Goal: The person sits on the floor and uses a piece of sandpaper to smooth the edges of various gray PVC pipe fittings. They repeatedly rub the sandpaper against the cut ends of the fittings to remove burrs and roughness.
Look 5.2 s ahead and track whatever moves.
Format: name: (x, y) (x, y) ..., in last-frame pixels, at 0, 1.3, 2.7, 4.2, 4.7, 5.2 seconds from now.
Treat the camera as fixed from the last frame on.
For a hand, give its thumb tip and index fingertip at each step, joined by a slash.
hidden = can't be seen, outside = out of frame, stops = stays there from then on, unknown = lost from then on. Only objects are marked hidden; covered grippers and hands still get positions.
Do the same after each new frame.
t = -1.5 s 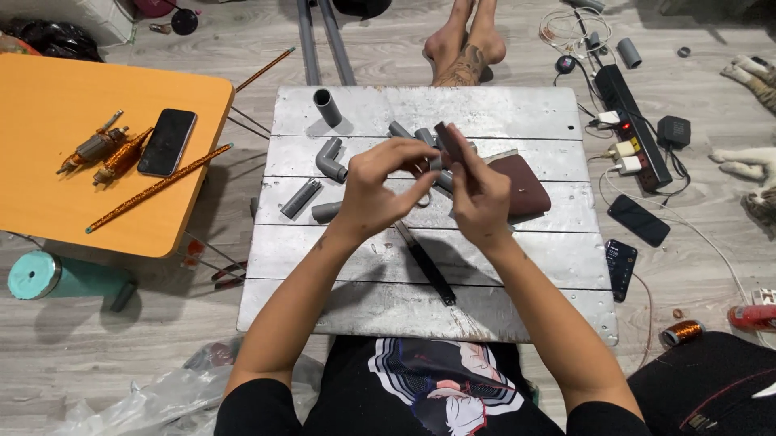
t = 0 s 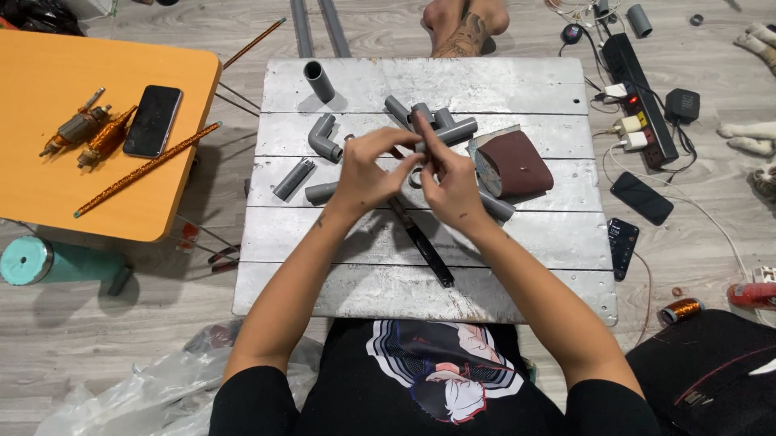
small gray PVC ring: (421, 148) (401, 132) (406, 132) (418, 146) stops
small piece of maroon sandpaper: (421, 128) (406, 128) (424, 135) (446, 150) stops
left hand: (417, 150)/(422, 132) (408, 146)/(405, 133) (404, 141)/(405, 116) (417, 154)/(420, 133) stops
right hand: (429, 166)/(421, 118) (439, 150)/(410, 138) (433, 152)/(417, 146) (434, 153)/(426, 138) stops

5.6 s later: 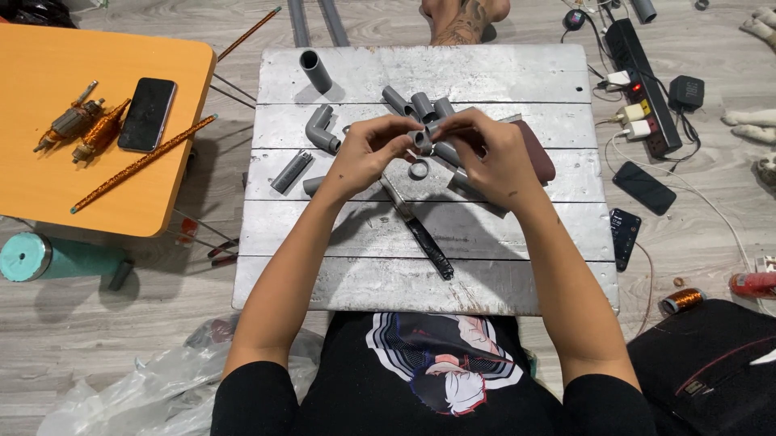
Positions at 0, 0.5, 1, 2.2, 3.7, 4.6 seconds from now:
small gray PVC ring: (422, 138) (406, 115) (418, 134) (407, 114) (415, 125) (413, 126)
small piece of maroon sandpaper: (458, 134) (419, 122) (421, 114) (435, 113) (424, 130) (421, 133)
left hand: (413, 138)/(421, 123) (411, 126)/(407, 107) (421, 137)/(418, 117) (400, 117)/(402, 100) (418, 133)/(414, 113) (415, 136)/(413, 115)
right hand: (449, 136)/(435, 127) (428, 152)/(419, 113) (428, 150)/(423, 105) (451, 134)/(449, 90) (427, 151)/(424, 110) (428, 159)/(422, 112)

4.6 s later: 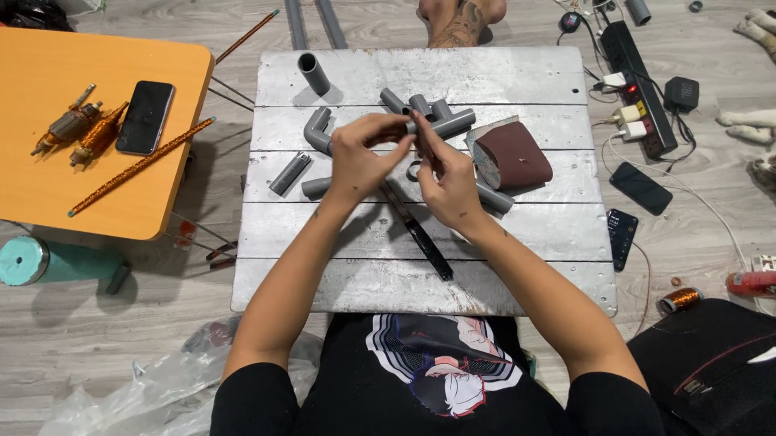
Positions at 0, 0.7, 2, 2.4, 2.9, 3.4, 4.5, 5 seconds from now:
small gray PVC ring: (411, 127) (406, 121) (410, 124) (421, 136) (393, 107) (414, 131) (414, 125) (408, 122)
small piece of maroon sandpaper: (420, 133) (425, 121) (414, 123) (423, 118) (434, 119) (442, 135) (428, 120) (414, 120)
left hand: (413, 136)/(411, 116) (408, 132)/(404, 108) (414, 134)/(408, 112) (423, 144)/(419, 123) (390, 119)/(387, 96) (410, 136)/(411, 114) (414, 134)/(411, 113) (412, 130)/(405, 111)
right hand: (427, 159)/(420, 113) (439, 151)/(433, 100) (426, 160)/(417, 113) (429, 156)/(421, 107) (454, 125)/(437, 111) (456, 140)/(453, 123) (435, 137)/(429, 104) (421, 149)/(415, 113)

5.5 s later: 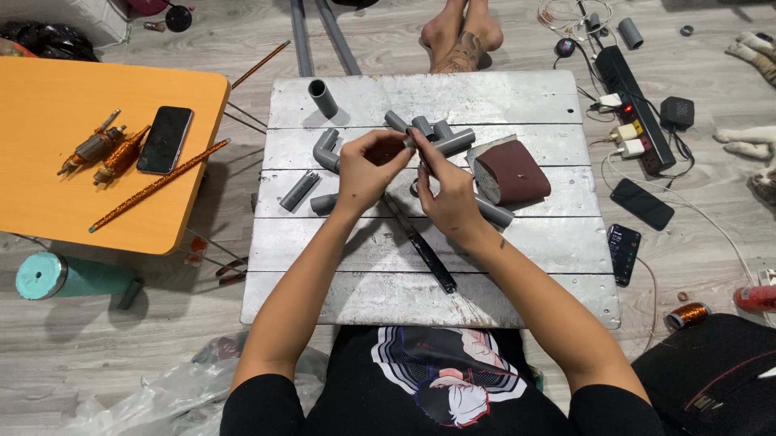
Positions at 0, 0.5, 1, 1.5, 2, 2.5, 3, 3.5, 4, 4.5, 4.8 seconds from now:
small gray PVC ring: (410, 142) (409, 138) (407, 140) (405, 137) (408, 140) (409, 148) (414, 146) (407, 141) (423, 152) (403, 141) (405, 141)
small piece of maroon sandpaper: (416, 140) (435, 139) (417, 136) (419, 138) (425, 135) (413, 134) (428, 138) (413, 143) (436, 142) (411, 143) (412, 143)
left hand: (411, 151)/(406, 134) (410, 147)/(405, 129) (409, 147)/(403, 131) (407, 147)/(400, 130) (408, 149)/(402, 131) (414, 157)/(412, 138) (413, 156)/(410, 133) (412, 153)/(410, 136) (421, 161)/(422, 143) (409, 149)/(404, 131) (410, 152)/(407, 135)
right hand: (422, 166)/(412, 133) (443, 156)/(431, 122) (438, 156)/(417, 141) (436, 154)/(420, 142) (442, 153)/(423, 135) (432, 165)/(411, 145) (442, 160)/(431, 126) (423, 173)/(416, 134) (443, 157)/(431, 119) (423, 172)/(414, 134) (423, 173)/(414, 135)

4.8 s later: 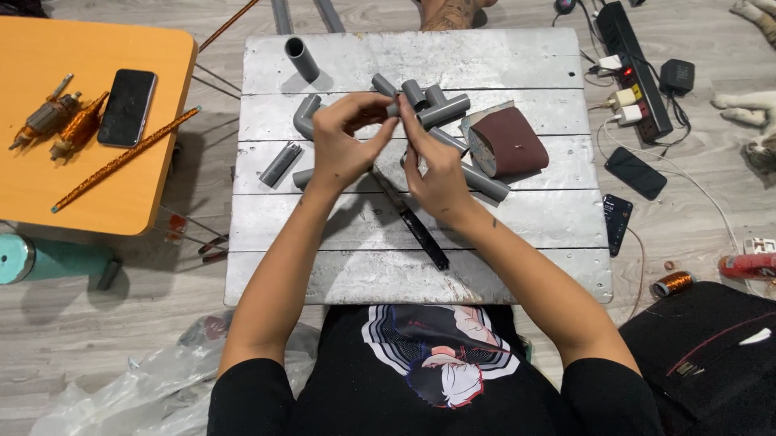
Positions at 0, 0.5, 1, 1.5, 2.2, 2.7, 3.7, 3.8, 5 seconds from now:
small gray PVC ring: (393, 109) (389, 107) (387, 109) (379, 93) (406, 124) (399, 115) (411, 122) (409, 121) (406, 115)
small piece of maroon sandpaper: (401, 111) (400, 114) (412, 109) (422, 102) (431, 125) (412, 113) (414, 123) (414, 123) (443, 96)
left hand: (399, 121)/(395, 102) (400, 123)/(396, 100) (386, 117)/(383, 97) (375, 103)/(371, 83) (407, 127)/(404, 97) (407, 121)/(396, 86) (409, 126)/(409, 107) stops
right hand: (413, 145)/(403, 102) (415, 149)/(404, 106) (441, 126)/(417, 109) (447, 114)/(433, 95) (447, 124)/(464, 111) (426, 123)/(421, 110) (428, 122)/(404, 101) (426, 123)/(402, 103) (457, 98)/(438, 71)

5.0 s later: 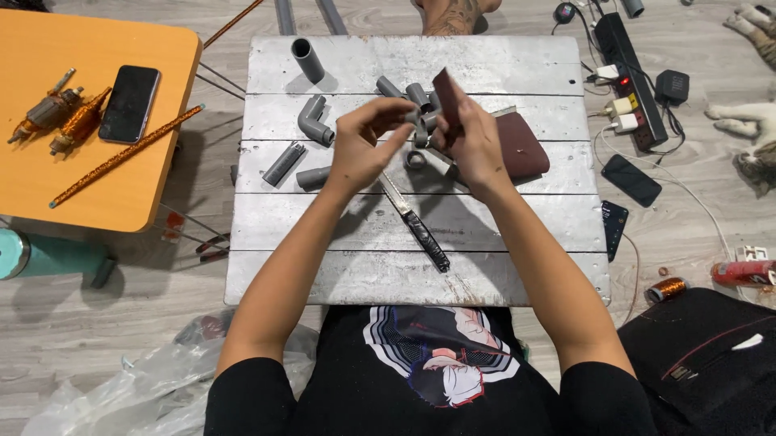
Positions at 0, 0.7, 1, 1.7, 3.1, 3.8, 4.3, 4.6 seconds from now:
small gray PVC ring: (412, 116) (393, 102) (386, 98) (392, 101) (420, 130) (418, 121) (396, 104) (400, 107)
small piece of maroon sandpaper: (447, 99) (403, 125) (395, 141) (385, 142) (420, 111) (437, 98) (417, 109) (412, 111)
left hand: (415, 127)/(415, 102) (398, 118)/(401, 98) (380, 104)/(382, 88) (390, 107)/(387, 86) (422, 135)/(421, 115) (419, 133)/(419, 115) (394, 111)/(393, 89) (401, 116)/(397, 94)
right hand: (462, 101)/(443, 75) (404, 142)/(402, 108) (417, 160)/(397, 138) (414, 156)/(394, 139) (426, 139)/(421, 94) (450, 124)/(450, 84) (436, 136)/(425, 98) (428, 140)/(417, 104)

